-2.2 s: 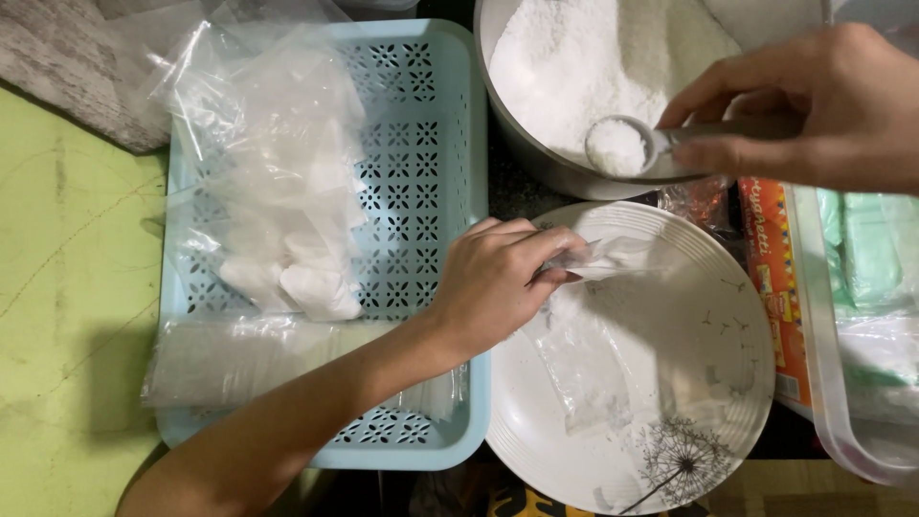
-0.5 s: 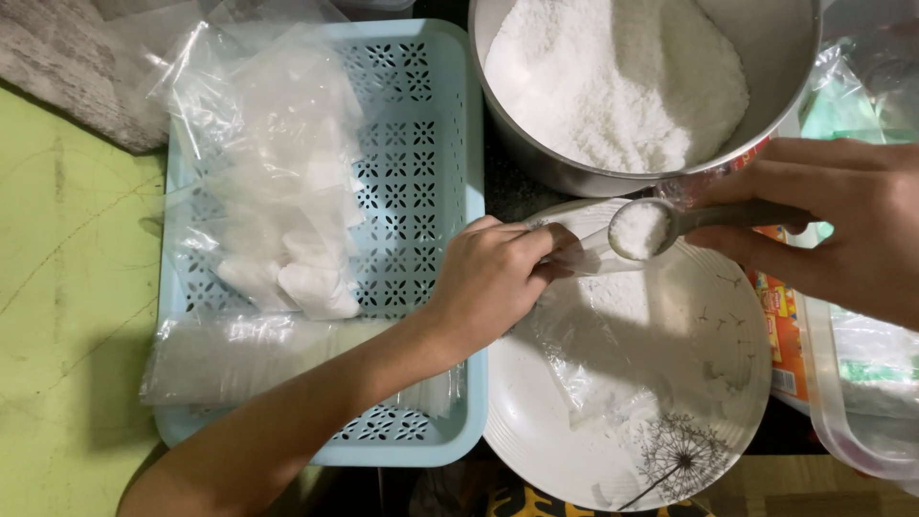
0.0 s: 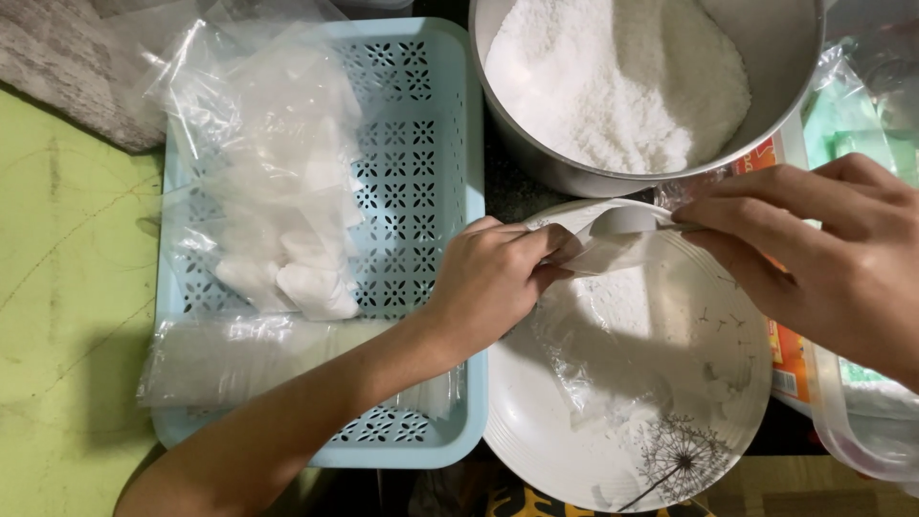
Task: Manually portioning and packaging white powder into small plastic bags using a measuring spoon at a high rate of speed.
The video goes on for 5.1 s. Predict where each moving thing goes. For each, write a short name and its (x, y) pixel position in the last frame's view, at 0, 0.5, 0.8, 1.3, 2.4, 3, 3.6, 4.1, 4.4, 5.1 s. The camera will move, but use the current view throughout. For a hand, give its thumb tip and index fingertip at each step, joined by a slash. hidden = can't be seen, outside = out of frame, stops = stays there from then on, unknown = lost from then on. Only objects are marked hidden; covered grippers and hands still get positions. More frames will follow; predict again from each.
gray measuring spoon: (666, 223) (657, 254) (669, 286) (646, 63) (691, 173) (699, 228) (683, 228) (666, 180) (636, 55) (648, 127)
small clear plastic bag: (589, 309) (588, 315) (574, 315) stops
left hand: (574, 271)/(557, 255) (549, 266)/(572, 250) (575, 265)/(570, 257) (582, 271)/(571, 260) (575, 272)/(574, 256) (590, 283)/(566, 268) (592, 278)/(569, 269) (590, 276)/(576, 259) (590, 281)/(569, 270) (592, 282)/(567, 271)
right hand: (684, 231)/(683, 204) (661, 272)/(647, 240) (668, 280)/(653, 267) (681, 56)/(672, 46) (720, 191)/(688, 168) (726, 243)/(675, 199) (705, 237)/(688, 203) (717, 170)/(701, 153) (667, 46)/(646, 32) (677, 128)/(657, 121)

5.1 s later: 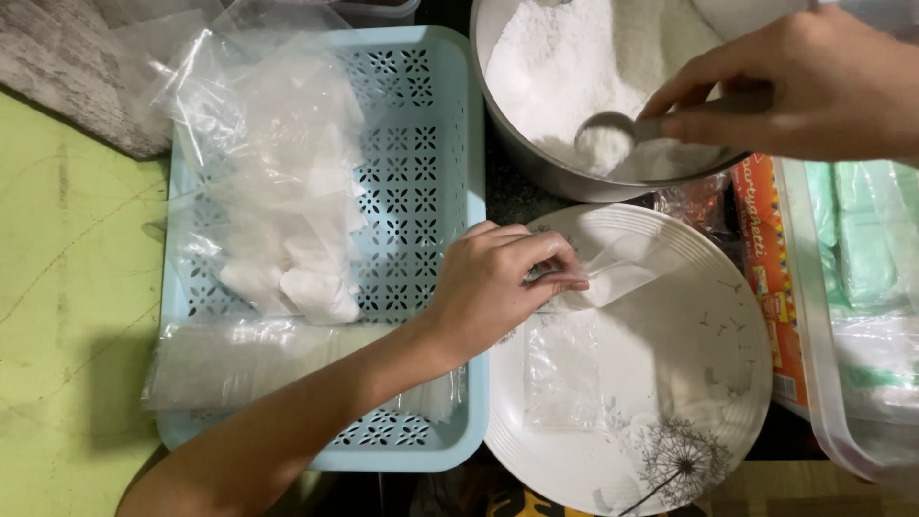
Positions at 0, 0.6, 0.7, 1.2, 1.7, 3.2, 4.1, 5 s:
gray measuring spoon: (649, 131) (707, 221) (705, 220) (682, 225) (665, 235) (687, 143) (669, 227) (632, 60)
right hand: (678, 131)/(658, 124) (732, 237)/(686, 201) (728, 238)/(687, 198) (703, 234)/(676, 201) (708, 225)/(672, 213) (711, 160)/(683, 128) (708, 219)/(674, 213) (671, 37)/(625, 42)

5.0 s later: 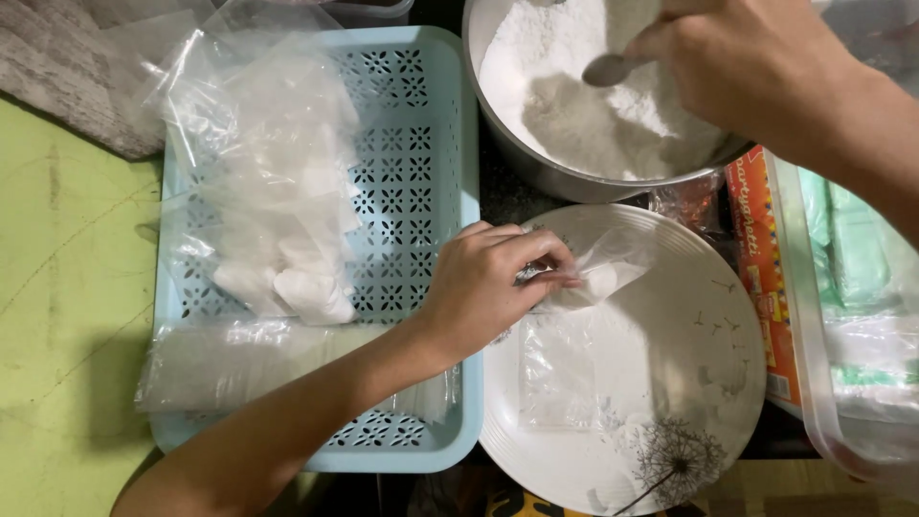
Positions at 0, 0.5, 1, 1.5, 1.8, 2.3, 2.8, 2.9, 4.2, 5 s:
gray measuring spoon: (629, 62) (647, 142) (692, 155) (685, 208) (678, 215) (661, 238) (689, 251) (674, 281) (695, 248) (636, 250)
small clear plastic bag: (569, 316) (570, 318) (568, 319) (570, 317) (570, 317) (570, 316) (572, 316) (574, 316) (629, 226) (584, 300)
left hand: (588, 286)/(565, 271) (587, 283)/(562, 271) (586, 285)/(567, 270) (581, 283)/(540, 272) (576, 282)/(549, 270) (582, 278)/(565, 269) (578, 273)/(571, 265) (563, 267)/(567, 261) (572, 260)/(576, 245) (571, 252)/(579, 234)
right hand: (668, 40)/(622, 44) (669, 143)/(648, 129) (716, 162)/(685, 137) (706, 228)/(671, 191) (707, 225)/(672, 194) (692, 231)/(664, 223) (686, 290)/(657, 197) (681, 293)/(632, 206) (643, 270)/(627, 197) (619, 283)/(612, 286)

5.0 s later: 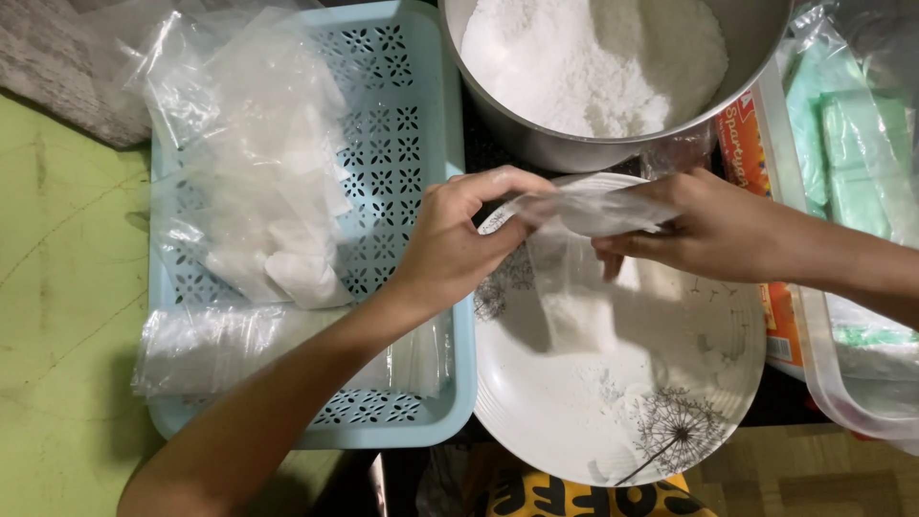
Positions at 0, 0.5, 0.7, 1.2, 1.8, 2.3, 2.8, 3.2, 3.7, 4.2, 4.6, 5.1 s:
gray measuring spoon: (625, 215) (591, 282) (605, 293) (638, 300) (618, 276) (661, 102) (570, 23) (608, 105) (664, 100) (657, 174) (630, 186) (627, 61)
left hand: (552, 212)/(560, 195) (562, 227)/(561, 221) (565, 243)/(562, 233) (564, 243)/(561, 229) (524, 261)/(555, 245) (570, 259)/(554, 239) (571, 251)/(561, 240) (572, 250)/(562, 236) (572, 247)/(560, 228) (572, 243)/(560, 230) (572, 247)/(555, 227) (567, 243)/(560, 221)
right hand: (609, 250)/(603, 255) (618, 293)/(608, 282) (632, 303)/(634, 296) (630, 283)/(602, 260) (624, 252)/(590, 215) (656, 123)/(659, 80) (594, 9)/(582, 18) (639, 91)/(614, 89) (676, 126)/(655, 94) (685, 184)/(649, 148) (673, 179)/(642, 171) (664, 65)/(635, 46)

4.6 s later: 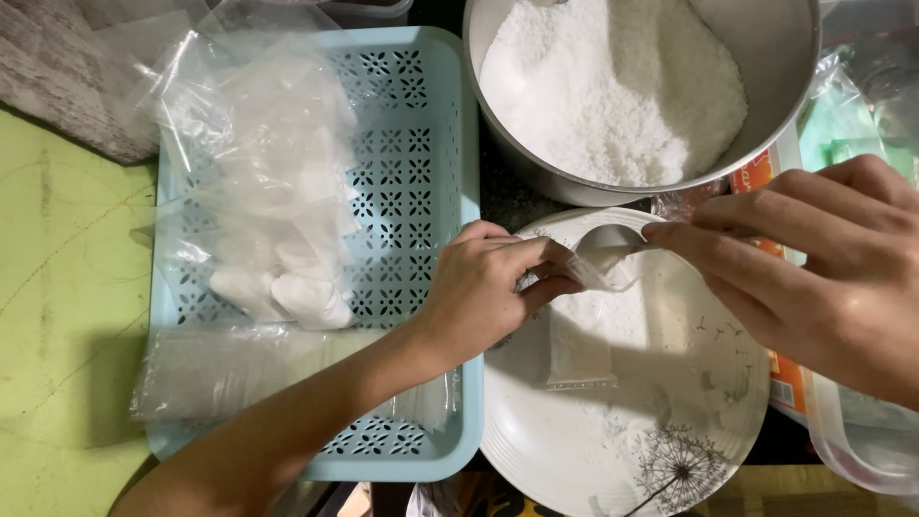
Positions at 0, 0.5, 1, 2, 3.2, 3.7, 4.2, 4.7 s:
gray measuring spoon: (646, 240) (646, 112) (573, 110) (681, 191) (645, 237) (599, 77) (636, 148) (699, 166)
left hand: (582, 290)/(565, 267) (577, 284)/(570, 262) (575, 281)/(568, 265) (576, 284)/(562, 258) (577, 287)/(567, 257) (573, 280)/(568, 257) stops
right hand: (689, 236)/(660, 228) (683, 119)/(655, 98) (615, 86)/(581, 100) (697, 220)/(674, 177) (676, 236)/(656, 225) (620, 67)/(606, 60) (656, 140)/(645, 125) (720, 191)/(696, 154)

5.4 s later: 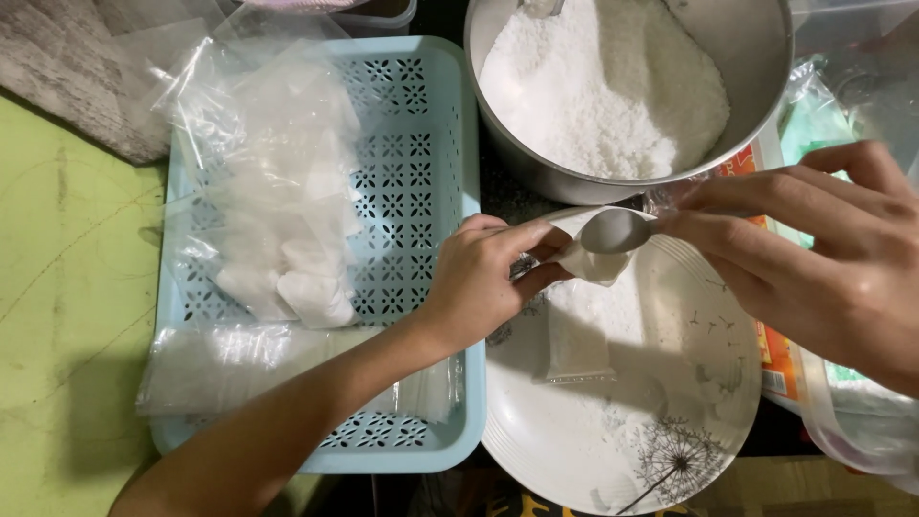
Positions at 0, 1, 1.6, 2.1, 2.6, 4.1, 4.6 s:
gray measuring spoon: (652, 225) (707, 226) (840, 229) (718, 237) (773, 151) hidden hidden
small clear plastic bag: (584, 294) (591, 284) (639, 256) (625, 265) (638, 238) (346, 123) (372, 102)
left hand: (577, 276)/(565, 240) (579, 271)/(579, 261) (586, 311)/(584, 284) (588, 339)/(589, 262) (595, 299)/(571, 259) (304, 80)/(321, 51) (351, 134)/(368, 106)
right hand: (689, 216)/(660, 211) (670, 257)/(668, 196) (707, 264)/(706, 236) (645, 282)/(635, 271) (678, 217)/(671, 204) unknown

